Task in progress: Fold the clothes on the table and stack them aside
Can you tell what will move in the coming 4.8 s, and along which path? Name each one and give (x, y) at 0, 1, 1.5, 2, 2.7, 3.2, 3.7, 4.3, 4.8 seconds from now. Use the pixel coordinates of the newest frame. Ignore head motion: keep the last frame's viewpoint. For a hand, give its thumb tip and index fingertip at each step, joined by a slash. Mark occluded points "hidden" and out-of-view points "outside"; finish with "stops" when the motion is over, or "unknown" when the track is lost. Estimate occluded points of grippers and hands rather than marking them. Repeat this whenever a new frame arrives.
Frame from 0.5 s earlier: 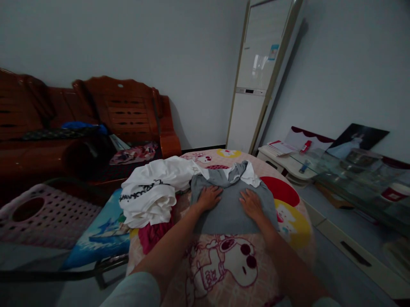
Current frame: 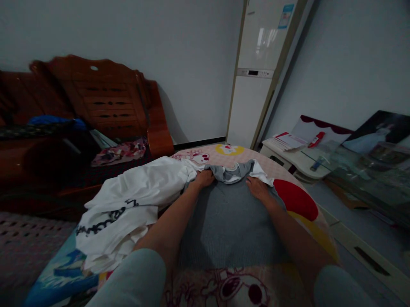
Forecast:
gray T-shirt with white sleeves: (231, 211) (235, 203) (233, 203) (234, 205) (237, 207) stops
right hand: (247, 181)/(246, 178) (281, 206)/(280, 204) unknown

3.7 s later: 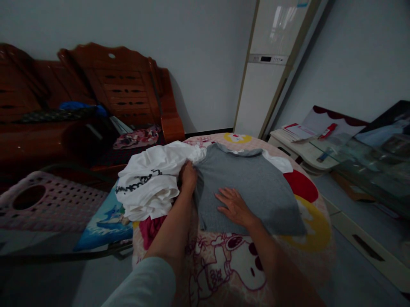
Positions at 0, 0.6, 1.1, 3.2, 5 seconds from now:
right hand: (218, 209)/(214, 196) (227, 196)/(220, 190) (225, 197)/(219, 190) (283, 174)/(284, 174) (220, 201)/(215, 195)

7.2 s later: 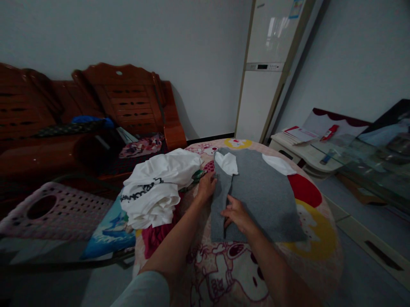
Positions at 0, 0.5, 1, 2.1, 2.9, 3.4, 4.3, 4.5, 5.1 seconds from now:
left hand: (216, 180)/(217, 173) (222, 189)/(222, 180) (222, 190)/(222, 181) (224, 191)/(223, 181) (224, 191)/(223, 181) (224, 191)/(223, 181) (223, 189)/(223, 180) (219, 186)/(220, 178) (229, 197)/(228, 185)
right hand: (219, 214)/(219, 196) (222, 208)/(222, 199) (238, 172)/(238, 171) (234, 156)/(234, 156) (223, 155)/(220, 154) (222, 154)/(220, 149) (273, 188)/(272, 182) (288, 197)/(290, 192) (279, 192)/(279, 190)

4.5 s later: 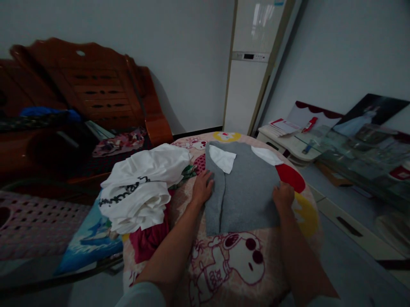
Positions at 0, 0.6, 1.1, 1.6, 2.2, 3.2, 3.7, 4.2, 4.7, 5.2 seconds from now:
gray T-shirt with white sleeves: (242, 184) (240, 185) (238, 183) (238, 183) (238, 182) (232, 185) (232, 186) (231, 185) stops
left hand: (211, 180)/(212, 173) (221, 191)/(220, 179) (253, 203)/(261, 192) (249, 207)/(262, 203) (250, 207)/(261, 204) (232, 169)/(234, 162) (233, 146)/(229, 140) unknown
right hand: (277, 187)/(278, 182) (269, 182)/(268, 180) (268, 173)/(269, 172) (271, 162)/(274, 161) (267, 165)/(269, 164) (245, 190)/(248, 190) (250, 194)/(245, 191) (244, 198)/(239, 194) (241, 201)/(236, 196) (254, 203)/(253, 202)

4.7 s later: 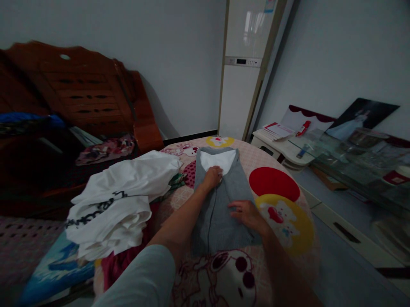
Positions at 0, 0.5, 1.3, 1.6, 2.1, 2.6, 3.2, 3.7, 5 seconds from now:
left hand: (221, 176)/(225, 170) (206, 202)/(210, 200) (213, 234)/(218, 220) (215, 249)/(216, 229) (215, 246)/(216, 228) stops
right hand: (233, 213)/(228, 208) (246, 215)/(245, 214) (245, 227)/(243, 227) (245, 226)/(242, 226) stops

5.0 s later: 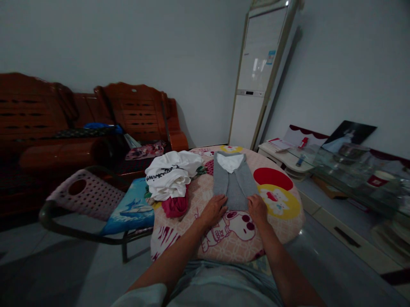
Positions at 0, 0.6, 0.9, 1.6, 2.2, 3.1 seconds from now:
left hand: (226, 208)/(228, 199) (226, 207)/(227, 198) (225, 207)/(227, 200) (224, 207)/(226, 200) (225, 207)/(227, 200) (228, 188)/(228, 185)
right hand: (250, 201)/(246, 199) (253, 204)/(247, 199) (253, 204)/(247, 199) (253, 203)/(247, 199) (252, 203)/(247, 199) (233, 170)/(229, 168)

